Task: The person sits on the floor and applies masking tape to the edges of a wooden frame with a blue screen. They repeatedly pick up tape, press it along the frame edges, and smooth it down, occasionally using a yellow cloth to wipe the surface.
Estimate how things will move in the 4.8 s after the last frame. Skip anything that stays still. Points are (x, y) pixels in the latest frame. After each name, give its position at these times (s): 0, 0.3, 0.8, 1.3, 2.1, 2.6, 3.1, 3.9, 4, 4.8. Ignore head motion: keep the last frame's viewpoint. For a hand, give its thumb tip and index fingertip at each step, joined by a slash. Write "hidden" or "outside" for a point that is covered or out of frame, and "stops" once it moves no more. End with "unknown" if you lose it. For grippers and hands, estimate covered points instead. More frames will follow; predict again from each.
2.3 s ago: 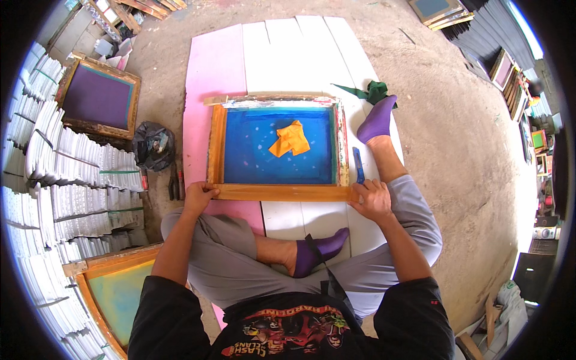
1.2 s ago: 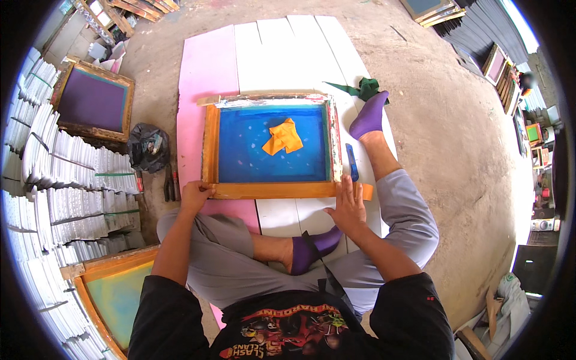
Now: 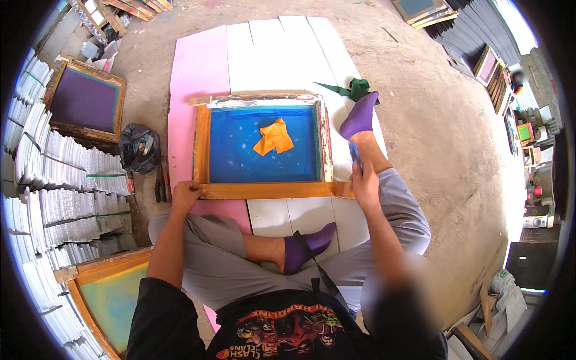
roll of brown tape: (347, 189) (347, 189) (347, 189) (347, 189) (347, 189) (347, 189) (347, 189) (344, 197) (345, 198) (344, 103)
blue utility knife: (355, 157) (340, 195) (332, 192) (331, 191) (329, 197) (328, 205) (343, 205) (344, 158) stops
right hand: (355, 166)/(358, 157) (340, 204)/(342, 193) (333, 205)/(338, 188) (333, 209)/(338, 186) (330, 218)/(335, 195) (326, 225)/(333, 202) (343, 213)/(348, 201) (343, 197)/(351, 191) (344, 199)/(352, 194) (344, 112)/(347, 109)

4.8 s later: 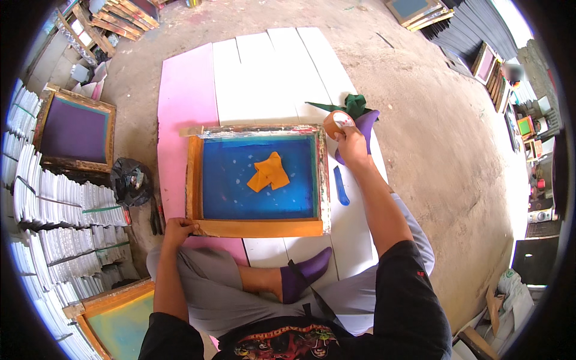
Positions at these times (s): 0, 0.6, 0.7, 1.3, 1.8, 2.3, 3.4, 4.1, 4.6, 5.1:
strip of brown tape: (258, 229) (251, 229) (252, 228) (246, 212) (258, 217) (252, 219) (256, 225) (253, 224) (256, 226) (257, 228)
left hand: (197, 226)/(193, 228) (189, 227)/(188, 226) (187, 226)/(186, 225) (176, 212)/(174, 210) (195, 215)/(193, 214) (191, 215)/(189, 212) (193, 224)/(193, 220) (193, 224)/(193, 221) (194, 226)/(195, 222) (193, 230)/(198, 225)
right hand: (339, 134)/(341, 131) (305, 225)/(306, 217) (308, 227)/(308, 219) (329, 205)/(331, 204) (331, 209)/(332, 206) (327, 215)/(328, 212) (322, 222)/(320, 219) (326, 218)/(323, 214) (324, 222)/(320, 220) (325, 225)/(320, 224)

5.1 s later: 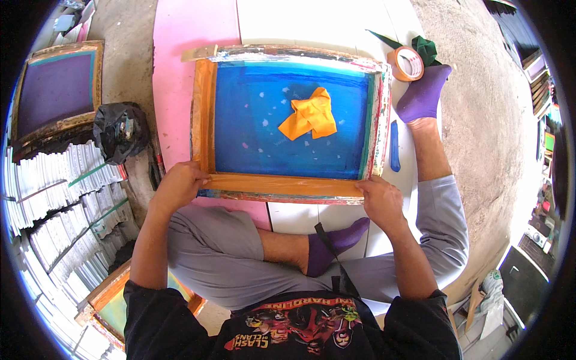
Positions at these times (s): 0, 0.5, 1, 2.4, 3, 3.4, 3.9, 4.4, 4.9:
left hand: (202, 184)/(207, 177) (201, 185)/(207, 179) (200, 185)/(207, 180) (201, 187)/(201, 183) (233, 200)/(240, 184) (229, 203)/(234, 187) (229, 204)/(235, 185) (225, 194)/(224, 185) (226, 190)/(227, 181)
right hand: (367, 190)/(360, 186) (366, 191)/(359, 188) (365, 196)/(358, 192) (370, 191)/(369, 189) (351, 210)/(354, 189) (344, 209)/(341, 191) (325, 206)/(318, 189) (326, 201)/(324, 187) (250, 201)/(249, 185)

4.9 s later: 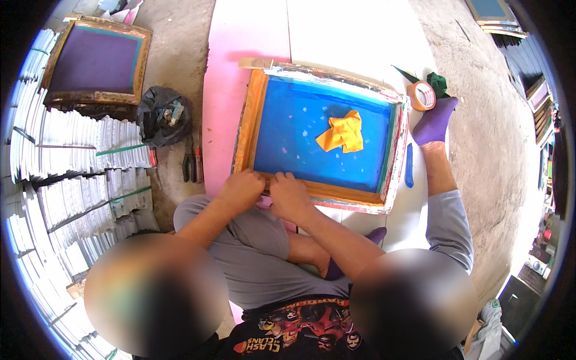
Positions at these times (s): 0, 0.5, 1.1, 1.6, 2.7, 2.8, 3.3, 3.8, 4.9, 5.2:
strip of brown tape: (311, 190) (307, 190) (304, 187) (313, 180) stops
left hand: (257, 191)/(259, 184) (240, 155)/(237, 157) (263, 194)/(267, 174) (253, 182)/(259, 167) (271, 171)/(273, 153) (303, 161)/(301, 140) (359, 168)/(357, 144) (355, 169)/(352, 147) (316, 178)/(291, 138) (299, 176)/(269, 135)
right hand: (278, 205)/(279, 190) (258, 200)/(260, 187) (334, 211)/(332, 190) (367, 195)/(365, 186) (392, 183)/(397, 168) (390, 167)/(399, 150) (365, 157)/(383, 137) (359, 187)/(379, 152) (345, 204)/(351, 176) (348, 204)/(352, 176)

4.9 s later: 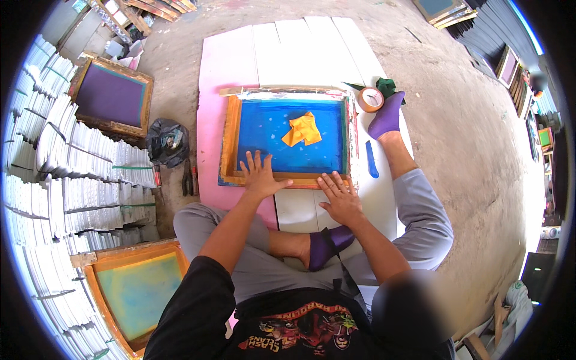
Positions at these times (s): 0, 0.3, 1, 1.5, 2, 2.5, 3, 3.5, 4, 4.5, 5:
left hand: (291, 184)/(267, 154) (276, 183)/(250, 154) (244, 178)/(224, 165) (236, 181)/(228, 161) (231, 177)/(228, 160) (231, 186)/(230, 162) (249, 185)/(245, 166) (250, 192)/(250, 177) (252, 193)/(251, 178) (238, 158)/(230, 150) (233, 163)/(229, 159)
right hand: (320, 203)/(321, 177) (324, 203)/(322, 178) (263, 204)/(265, 174) (257, 212)/(256, 180) (251, 213)/(243, 185) (243, 211)/(234, 183) (283, 182)/(294, 180) (342, 171)/(345, 169) (343, 171)/(347, 168) (284, 174)/(295, 180) (243, 171)/(253, 177)

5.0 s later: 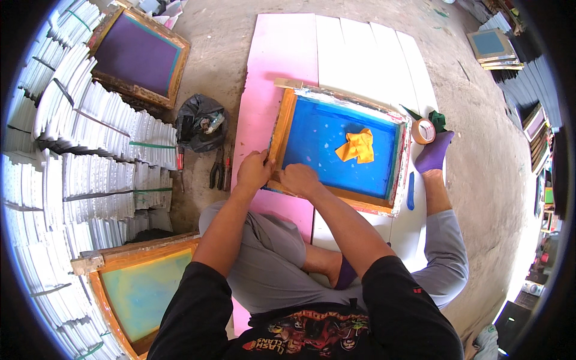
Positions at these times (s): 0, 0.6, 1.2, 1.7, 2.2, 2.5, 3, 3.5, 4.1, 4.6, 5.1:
wooden frame with blue screen: (340, 148) (338, 148) (320, 142) (318, 142) (341, 132) stops
strip of brown tape: (329, 195) (329, 195) (290, 174) (285, 171) (299, 129) stops
left hand: (272, 161)/(268, 155) (304, 199)/(308, 183) (259, 151)/(260, 137) (288, 170)/(282, 179) (293, 153)/(285, 139) (297, 171)/(283, 150) (301, 175)/(289, 154) (219, 138)/(221, 146) (205, 143)/(207, 145) (236, 140)/(234, 139) (302, 192)/(300, 185)
right hand: (283, 172)/(290, 180) (390, 165)/(402, 155) (357, 192)/(366, 194) (385, 155)/(392, 149) (396, 185)/(399, 180) (363, 198)/(371, 197) (367, 194)/(367, 193) (277, 170)/(279, 170) (215, 134)/(215, 123) (300, 165)/(300, 156) (360, 198)/(366, 184)

